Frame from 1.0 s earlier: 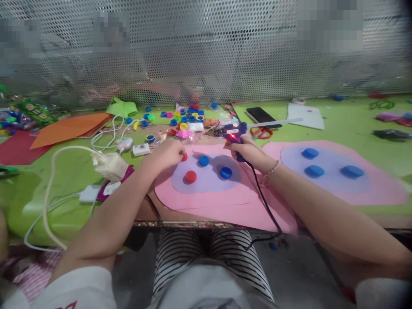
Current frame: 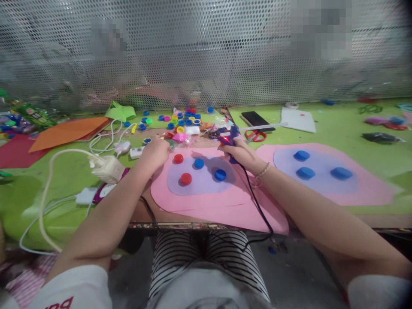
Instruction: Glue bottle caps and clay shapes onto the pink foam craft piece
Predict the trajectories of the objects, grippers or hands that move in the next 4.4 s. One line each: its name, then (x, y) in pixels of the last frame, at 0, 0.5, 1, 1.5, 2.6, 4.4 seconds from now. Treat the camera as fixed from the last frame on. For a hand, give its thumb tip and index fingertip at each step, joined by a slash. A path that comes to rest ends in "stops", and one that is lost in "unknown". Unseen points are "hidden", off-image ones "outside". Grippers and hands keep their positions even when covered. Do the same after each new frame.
blue hot glue gun: (228, 136) (228, 135) (227, 134) (229, 133) (235, 130) hidden
right hand: (219, 148)/(225, 150) (218, 146)/(225, 150) (217, 143)/(222, 148) (220, 136)/(224, 146) (230, 148)/(232, 139) unknown

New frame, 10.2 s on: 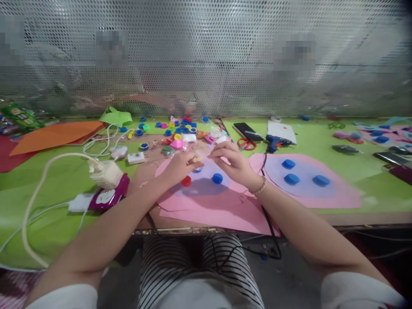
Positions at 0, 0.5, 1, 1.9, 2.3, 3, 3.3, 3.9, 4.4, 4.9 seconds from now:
small clear bag of cream clay: (196, 160) (198, 161) (197, 162) (205, 157) (204, 158) (205, 160) (206, 159) (205, 175) (204, 180) (203, 169)
left hand: (203, 163)/(193, 167) (203, 166)/(188, 167) (203, 169)/(189, 168) (202, 165)/(199, 172) (199, 165)/(195, 172) (198, 168)/(193, 173) (198, 165)/(194, 172) (202, 171)/(206, 162) (204, 178)/(200, 170) (204, 172)/(194, 168)
right hand: (216, 157)/(210, 157) (213, 161)/(206, 164) (210, 164)/(202, 164) (218, 156)/(219, 158) (212, 161)/(212, 159) (213, 161)/(216, 160) (215, 160)/(218, 158) (208, 166)/(206, 167) (204, 169)/(204, 171) (210, 157)/(211, 161)

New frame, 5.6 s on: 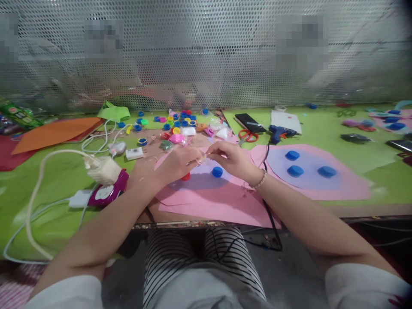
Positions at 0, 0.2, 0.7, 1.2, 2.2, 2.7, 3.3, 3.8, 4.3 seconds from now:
small clear bag of cream clay: (201, 160) (199, 163) (197, 171) (198, 166) (202, 168) (201, 167) (199, 167) (198, 166) (200, 179)
left hand: (199, 161)/(200, 164) (199, 160)/(203, 163) (201, 163)/(200, 166) (201, 155)/(191, 155) (203, 165)/(200, 169) (201, 162)/(197, 163) (200, 161)/(196, 162) (200, 160)/(195, 160) (205, 167)/(197, 169)
right hand: (209, 155)/(207, 156) (209, 157)/(207, 159) (206, 163)/(200, 166) (202, 159)/(202, 155) (205, 157)/(204, 159) (223, 135)/(225, 136) (243, 138)/(235, 136) (236, 138)/(228, 135) (208, 167)/(204, 169)

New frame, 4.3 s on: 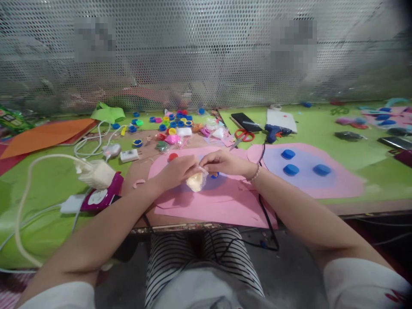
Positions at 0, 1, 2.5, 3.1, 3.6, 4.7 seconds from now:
small clear bag of cream clay: (196, 180) (196, 163) (193, 156) (193, 153) (188, 152) (200, 149)
left hand: (201, 168)/(193, 171) (193, 156)/(188, 160) (187, 156)/(185, 159) (187, 158)/(184, 164) (186, 154)/(184, 160) (198, 163)/(195, 158)
right hand: (204, 168)/(200, 171) (197, 161)/(199, 163) (197, 158)/(201, 159) (198, 163)/(202, 169) (196, 162)/(196, 158) (204, 157)/(209, 156)

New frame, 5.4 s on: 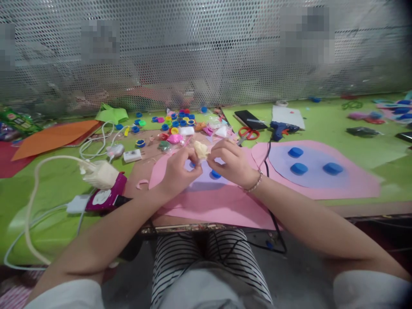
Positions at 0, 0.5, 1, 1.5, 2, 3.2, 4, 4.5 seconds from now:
small clear bag of cream clay: (202, 150) (203, 152) (204, 149) (201, 146) (203, 145) (214, 144) (209, 154) (211, 152)
left hand: (196, 165)/(196, 163) (209, 166)/(197, 163) (207, 162)/(197, 157) (202, 157)/(191, 155) (200, 156)/(192, 153) (200, 159)/(197, 161) (196, 153)/(191, 151) (193, 151)/(187, 148)
right hand: (211, 158)/(210, 162) (215, 156)/(215, 163) (216, 156)/(218, 163) (209, 157)/(214, 155) (207, 157)/(214, 152) (214, 139)/(216, 140) (204, 158)/(200, 151) (213, 149)/(207, 142)

